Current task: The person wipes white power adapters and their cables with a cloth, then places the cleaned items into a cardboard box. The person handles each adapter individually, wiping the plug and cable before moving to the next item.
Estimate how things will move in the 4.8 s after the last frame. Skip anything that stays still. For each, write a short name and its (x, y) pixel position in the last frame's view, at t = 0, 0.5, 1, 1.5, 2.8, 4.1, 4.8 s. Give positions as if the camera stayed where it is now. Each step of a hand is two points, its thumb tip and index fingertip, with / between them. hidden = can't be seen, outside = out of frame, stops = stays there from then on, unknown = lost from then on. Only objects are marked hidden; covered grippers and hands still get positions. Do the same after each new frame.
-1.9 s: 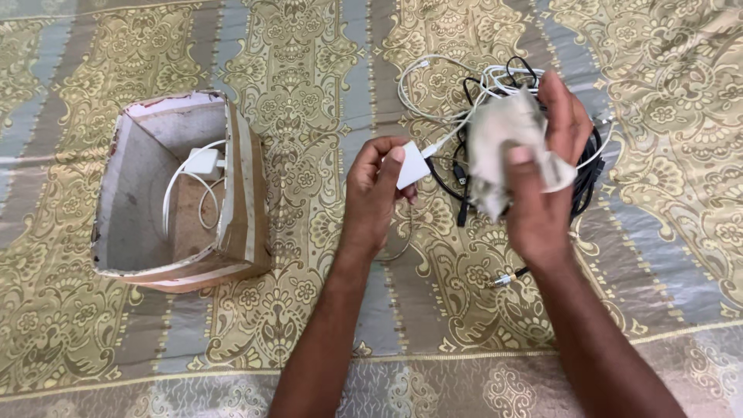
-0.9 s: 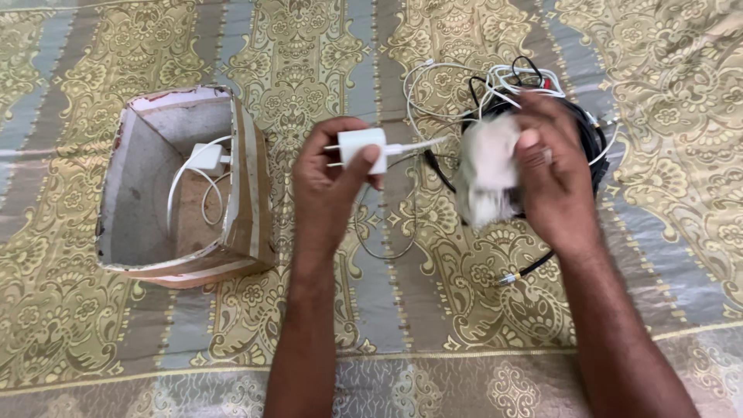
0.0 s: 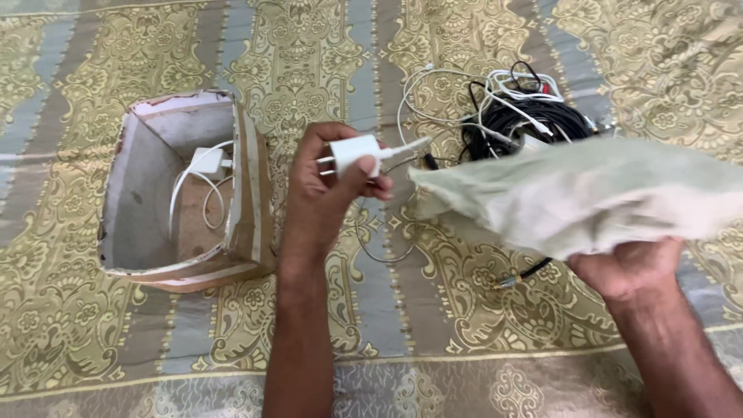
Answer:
white power adapter: (355, 156) (362, 181) (395, 203) (346, 200) hidden hidden hidden
white charging cable: (405, 107) (408, 112) (413, 116) (464, 151) (437, 191) (435, 192) (343, 137)
pale green cloth: (575, 195) (559, 152) (428, 217) (533, 155) (463, 217) (485, 207) (609, 152)
left hand: (368, 156)/(355, 137) (383, 170)/(381, 163) (414, 207)/(409, 193) (368, 191)/(365, 184) (425, 196)/(426, 188) (416, 184)/(401, 126) (421, 193)/(418, 189)
right hand: (688, 160)/(622, 176) (577, 201)/(571, 136) (437, 216)/(430, 184) (598, 136)/(578, 115) (480, 206)/(473, 170) (494, 196)/(484, 180) (588, 161)/(567, 127)

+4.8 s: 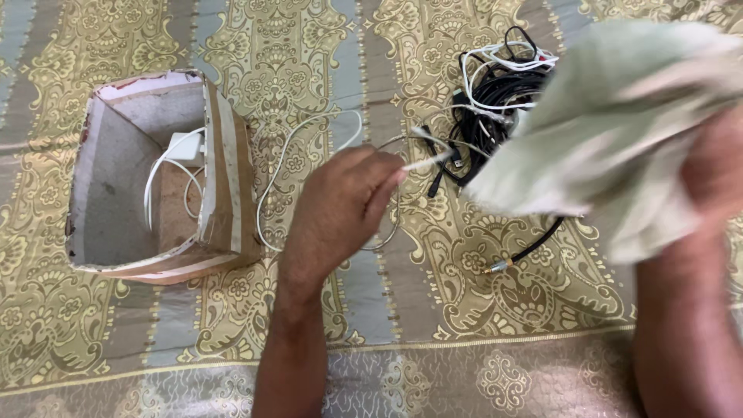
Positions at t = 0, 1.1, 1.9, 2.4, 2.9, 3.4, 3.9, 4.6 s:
white power adapter: hidden hidden hidden hidden (343, 145) (353, 141) (389, 160) (368, 151)
white charging cable: (319, 118) (314, 120) (391, 142) (404, 163) (405, 107) (423, 96) (429, 76) (440, 81)
pale green cloth: (609, 128) (428, 165) (501, 164) (511, 173) (613, 147) (432, 217) (438, 161) (386, 123)
left hand: (406, 177)/(404, 173) (409, 177)/(411, 170) (355, 151)/(355, 149) (365, 163)/(356, 140) (340, 151)/(347, 141) (324, 127)/(356, 105) (356, 140)/(394, 115) (344, 132)/(385, 122)
right hand: (586, 139)/(564, 100) (449, 204)/(444, 173) (515, 145)/(503, 130) (524, 142)/(508, 132) (681, 95)/(676, 50) (436, 191)/(429, 168) (428, 151)/(425, 139) (425, 185)/(407, 151)

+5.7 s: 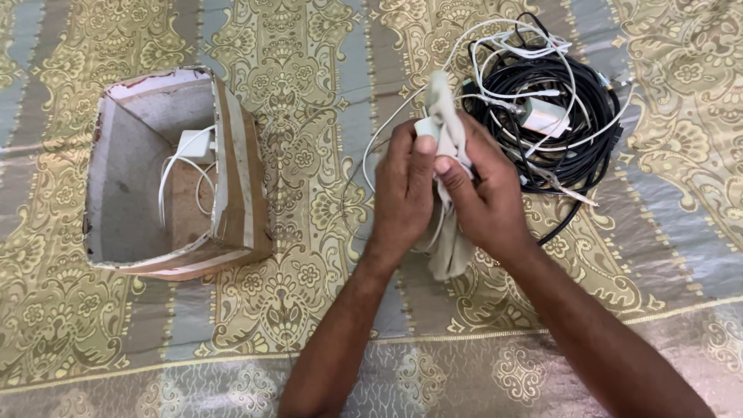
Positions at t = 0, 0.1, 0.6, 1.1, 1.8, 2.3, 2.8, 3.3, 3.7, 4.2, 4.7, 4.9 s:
white power adapter: (427, 130) (411, 136) (395, 135) (375, 134) (405, 185) (372, 197) (331, 212) (317, 216) (305, 220) stops
white charging cable: (389, 120) (384, 124) (444, 54) (432, 86) (424, 98) (434, 159) (425, 154) (394, 153) (352, 127) (350, 137) (234, 200) (234, 202)
pale green cloth: (448, 168) (433, 147) (390, 112) (422, 251) (454, 211) (521, 208) (519, 210) (499, 217) (522, 199) (511, 207) (512, 177) (577, 128)
left hand: (418, 142)/(424, 135) (405, 140)/(424, 135) (394, 139)/(401, 124) (371, 141)/(358, 103) (430, 173)/(427, 169) (375, 171)/(374, 178) (371, 152)/(365, 132) (338, 138)/(342, 129) (333, 132)/(333, 128) (356, 135)/(352, 120) (404, 155)/(402, 150) (395, 153)/(393, 144)
right hand: (438, 161)/(439, 120) (431, 172)/(435, 129) (424, 164)/(410, 127) (419, 182)/(410, 163) (459, 158)/(457, 168) (516, 170)/(502, 177) (510, 162)/(503, 178) (501, 172)/(503, 185) (531, 158)/(521, 169) (515, 158)/(509, 175) (552, 99)/(528, 112) (653, 68)/(594, 59)

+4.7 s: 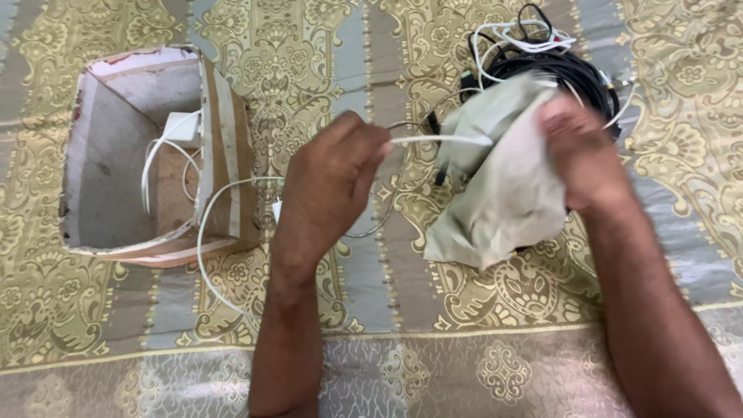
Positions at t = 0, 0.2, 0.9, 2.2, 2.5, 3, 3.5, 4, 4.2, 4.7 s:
white power adapter: (279, 212) (279, 212) (279, 212) hidden (274, 208) (382, 130) (394, 173) (401, 133) hidden hidden
white charging cable: (221, 192) (220, 194) (219, 197) (328, 199) (327, 190) (364, 217) (300, 172) (312, 157) (317, 155) (319, 158)
pale green cloth: (505, 174) (572, 125) (504, 184) (473, 197) (480, 198) (494, 202) (446, 153) (447, 172) (433, 134) (417, 141)
left hand: (396, 149)/(394, 144) (386, 146)/(385, 137) (376, 140)/(376, 134) (336, 190)/(322, 192) (317, 216)/(290, 201) (378, 151)/(384, 103) (377, 124)/(412, 83) (377, 128)/(412, 98) (428, 142)/(437, 114) (401, 135)/(417, 109)
right hand: (548, 95)/(524, 108) (651, 65)/(591, 55) (515, 164)/(496, 154) (455, 228)/(448, 212) (463, 221)/(453, 211) (517, 205)/(507, 192) (447, 173)/(453, 112) (444, 148)/(450, 124) (451, 148)/(447, 94) (424, 178)/(426, 129)

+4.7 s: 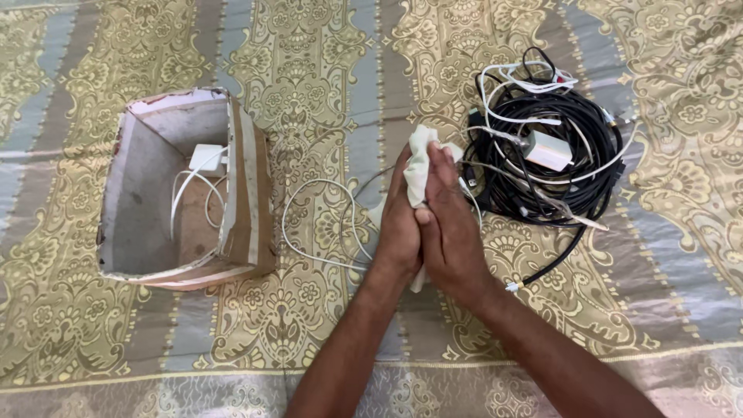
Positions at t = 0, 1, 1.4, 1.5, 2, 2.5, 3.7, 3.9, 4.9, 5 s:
white power adapter: hidden (430, 185) (390, 154) (406, 155) (208, 138) (396, 157) (411, 163) (411, 163) (441, 172) (437, 175)
white charging cable: (325, 183) (318, 180) (310, 184) (310, 190) (347, 229) (316, 235) (322, 230) (322, 231) (338, 233) (338, 235)
pale green cloth: (420, 172) (441, 200) (409, 236) (423, 240) (452, 273) (463, 261) (460, 268) (459, 267) (468, 248) (470, 250)
left hand: (405, 164)/(421, 137) (404, 170)/(428, 180) (362, 157)/(392, 149) (389, 154)/(406, 149) (187, 150)/(234, 127) (373, 145)/(385, 141) (403, 153)/(393, 151) (404, 154)/(392, 151) (442, 175)/(418, 167) (436, 172)/(415, 166)
right hand: (427, 207)/(429, 160) (460, 180)/(451, 151) (407, 210)/(402, 192) (412, 204)/(409, 182) (448, 238)/(437, 240) (473, 217)/(456, 218) (457, 218)/(447, 229) (457, 214)/(448, 221) (464, 196)/(457, 194) (475, 187)/(455, 192)

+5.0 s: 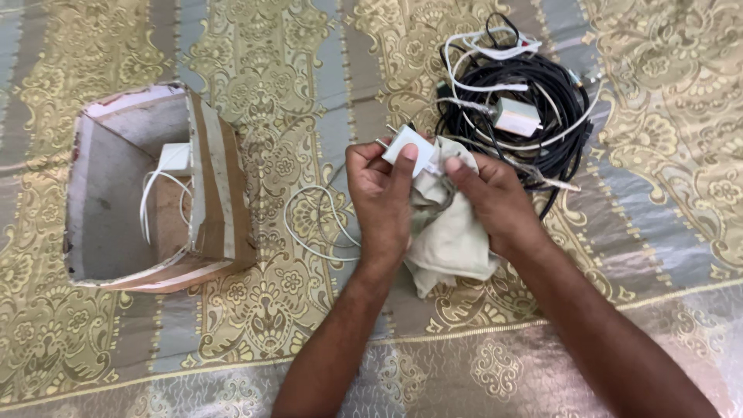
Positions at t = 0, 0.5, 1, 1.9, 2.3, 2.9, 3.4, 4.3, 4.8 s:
white power adapter: (410, 150) (388, 142) (365, 155) (320, 180) (319, 191) (313, 191) (308, 191) (362, 177) (387, 171)
white charging cable: (319, 221) (310, 219) (309, 222) (384, 160) (381, 156) (384, 183) (303, 236) (401, 267) (419, 263)
pale green cloth: (450, 223) (440, 235) (436, 216) (491, 223) (494, 226) (489, 225) (468, 213) (604, 170) (604, 170)
left hand: (409, 148)/(389, 144) (386, 140)/(366, 121) (413, 171)/(407, 154) (326, 149)/(321, 140) (336, 151)/(340, 140) (340, 168)/(328, 105) (430, 197)/(404, 154) (349, 164)/(347, 162) (379, 186)/(371, 139)
right hand: (450, 160)/(432, 167) (440, 183)/(421, 192) (422, 148)/(415, 170) (457, 168)/(461, 193) (455, 171)/(462, 198) (455, 173)/(463, 200) (450, 153)/(462, 178) (636, 76)/(648, 66) (377, 165)/(369, 151)

